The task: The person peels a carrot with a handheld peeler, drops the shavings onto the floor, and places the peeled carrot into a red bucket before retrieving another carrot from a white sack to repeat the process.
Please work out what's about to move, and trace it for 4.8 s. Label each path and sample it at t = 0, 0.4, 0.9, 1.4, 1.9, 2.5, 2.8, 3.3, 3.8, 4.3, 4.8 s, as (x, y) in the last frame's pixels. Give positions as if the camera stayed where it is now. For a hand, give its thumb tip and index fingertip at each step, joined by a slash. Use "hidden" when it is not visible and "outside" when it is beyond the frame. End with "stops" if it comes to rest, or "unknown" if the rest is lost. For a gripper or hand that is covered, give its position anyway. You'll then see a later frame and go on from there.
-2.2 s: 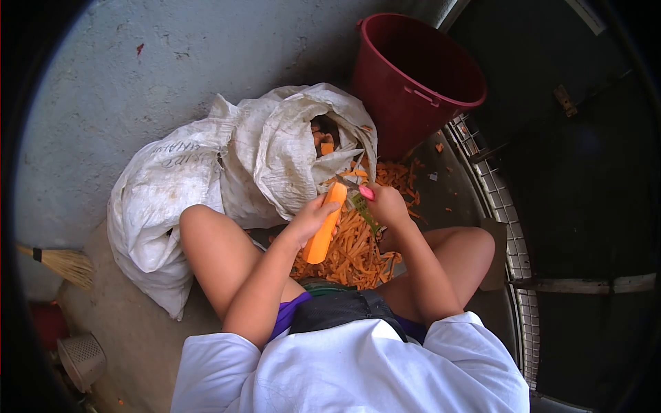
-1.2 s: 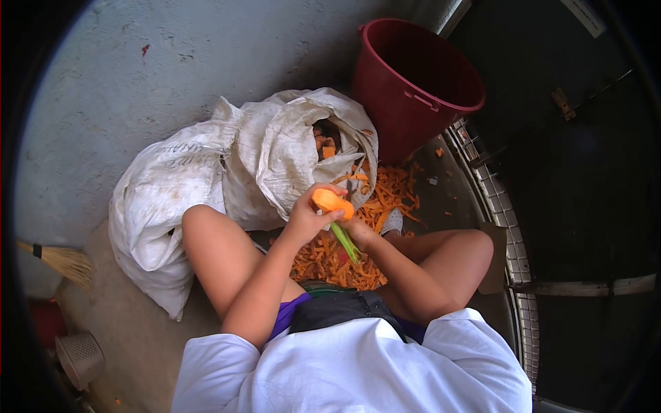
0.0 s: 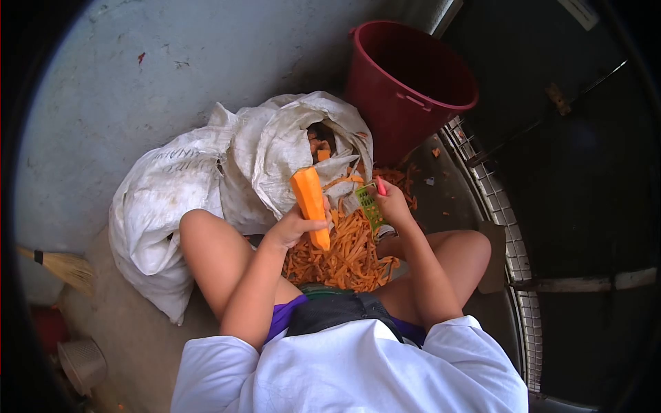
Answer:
orange carrot: (312, 206) (320, 193) (328, 200) (324, 199) (325, 198) (331, 207) (330, 208) (343, 229) (344, 219) (330, 206) (328, 205)
green handheld peeler: (369, 208) (361, 213) (352, 235) (350, 232) (349, 231) (352, 229) (350, 229) (353, 238) (356, 245) (352, 240) (347, 240)
small knife with pink handle: (379, 184) (360, 189) (342, 210) (341, 206) (343, 207) (350, 206) (349, 205) (358, 209) (353, 211) (346, 212) (344, 212)
left hand: (325, 228)/(328, 205) (328, 205)/(315, 187) (331, 214)/(321, 196) (327, 209)/(318, 195) (327, 211)/(318, 195) (331, 216)/(327, 196) (331, 216)/(326, 199) (346, 235)/(353, 217) (350, 233)/(346, 209) (332, 214)/(323, 204) (330, 214)/(322, 200)
right hand: (369, 188)/(371, 189) (361, 200)/(361, 195) (353, 218)/(354, 214) (352, 216)/(354, 212) (352, 215)/(352, 211) (353, 211)/(355, 211) (350, 210)/(352, 213) (352, 216)/(356, 219) (356, 227)/(360, 230) (349, 220)/(354, 222) (348, 221)/(348, 223)

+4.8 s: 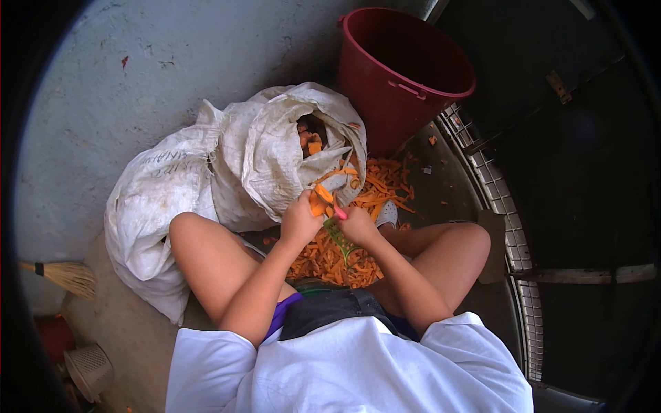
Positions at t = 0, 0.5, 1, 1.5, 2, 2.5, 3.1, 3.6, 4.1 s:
orange carrot: (319, 202) (323, 204) (325, 205) (341, 222) (333, 220) (427, 50) hidden hidden hidden
green handheld peeler: (340, 237) (343, 235) (342, 233) (351, 242) (350, 237) (354, 245) (356, 244) (352, 242) (347, 235)
small knife with pink handle: (336, 209) (340, 207) (340, 207) (353, 210) (349, 216) (347, 223) (351, 223) (348, 221) (345, 211)
left hand: (321, 211)/(313, 197) (325, 214)/(318, 198) (327, 215)/(320, 202) (346, 234)/(344, 211) (335, 237)/(332, 215) (418, 24)/(429, 11) (138, 202)/(139, 187) (152, 203)/(152, 188) (127, 177)/(127, 162)
right hand: (340, 218)/(340, 220) (338, 216)/(344, 220) (339, 214)/(343, 218) (351, 216)/(354, 219) (350, 222)/(357, 227) (350, 229)/(357, 233) (349, 230)/(357, 234) (344, 231)/(354, 232) (338, 221)/(343, 227)

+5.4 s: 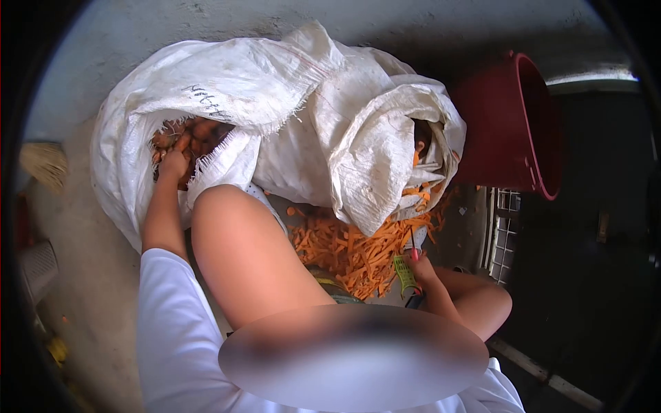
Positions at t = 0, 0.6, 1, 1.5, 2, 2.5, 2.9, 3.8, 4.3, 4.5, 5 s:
orange carrot: hidden hidden (193, 125) (339, 207) (412, 269) (412, 271) (415, 273) (417, 275) (422, 296) (419, 275) (422, 293)
green handheld peeler: (404, 274) (403, 277) (403, 271) (414, 261) (457, 268) (457, 277) (439, 270) (436, 266) (471, 236) (462, 248) (476, 241)
small knife with pink handle: (414, 251) (410, 252) (413, 249) (431, 244) (488, 259) (488, 271) (470, 261) (469, 255) (493, 240) (490, 249) (496, 246)
left hand: (185, 157)/(175, 148) (179, 153)/(173, 150) (181, 129)/(176, 114) (319, 171)/(349, 175) (422, 252)/(421, 253) (416, 253)/(430, 263) (419, 251)/(432, 258) (426, 256)/(435, 264) (435, 282)/(433, 289) (430, 260)/(431, 270) (433, 279)/(430, 289)
right hand: (402, 257)/(404, 260) (400, 259)/(402, 262) (403, 255)/(406, 259) (420, 246)/(421, 257) (482, 254)/(471, 246) (487, 262)/(470, 265) (470, 252)/(454, 255) (463, 247)/(450, 254) (491, 236)/(479, 237) (487, 241)/(475, 242) (496, 240)/(484, 239)

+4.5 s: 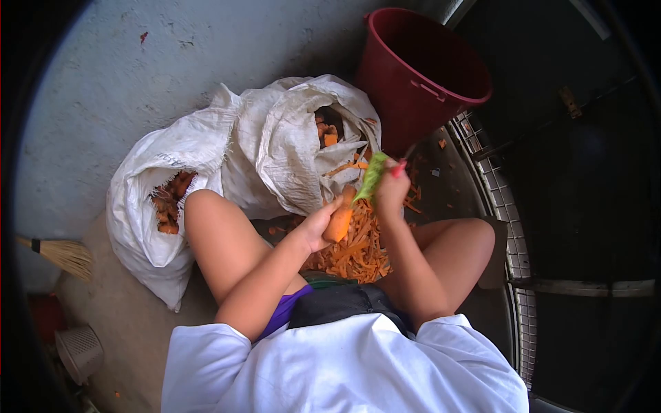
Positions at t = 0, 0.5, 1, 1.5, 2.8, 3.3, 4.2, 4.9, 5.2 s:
orange carrot: (340, 216) (347, 229) (343, 229) (335, 219) (335, 214) (337, 215) (333, 215) (337, 218) (331, 219)
green handheld peeler: (370, 178) (401, 172) (365, 176) (340, 197) (341, 194) (391, 169) (390, 168) (383, 169) (336, 198)
small knife with pink handle: (401, 166) (426, 166) (394, 164) (364, 177) (369, 176) (420, 164) (419, 162) (414, 162) (362, 178)
left hand: (339, 198)/(353, 209) (346, 211)/(357, 225) (341, 208)/(354, 222) (333, 194)/(349, 205) (332, 192)/(348, 198) (333, 196)/(348, 210) (331, 194)/(346, 206) stops
right hand: (390, 160)/(381, 168) (420, 161)/(410, 167) (388, 159)/(380, 165) (358, 173)/(357, 181) (360, 168)/(355, 179) (411, 157)/(403, 163) (411, 154)/(401, 160) (404, 154)/(395, 160) (351, 173)/(350, 183)

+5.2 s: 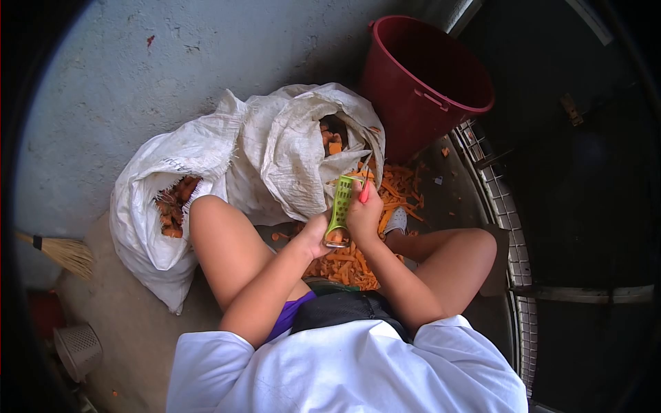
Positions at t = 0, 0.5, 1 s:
green handheld peeler: (340, 206) (371, 185) (370, 182)
small knife with pink handle: (366, 187) (404, 174) (398, 171)
right hand: (355, 182)/(354, 192) (394, 168)/(385, 174) (390, 167)/(385, 175)

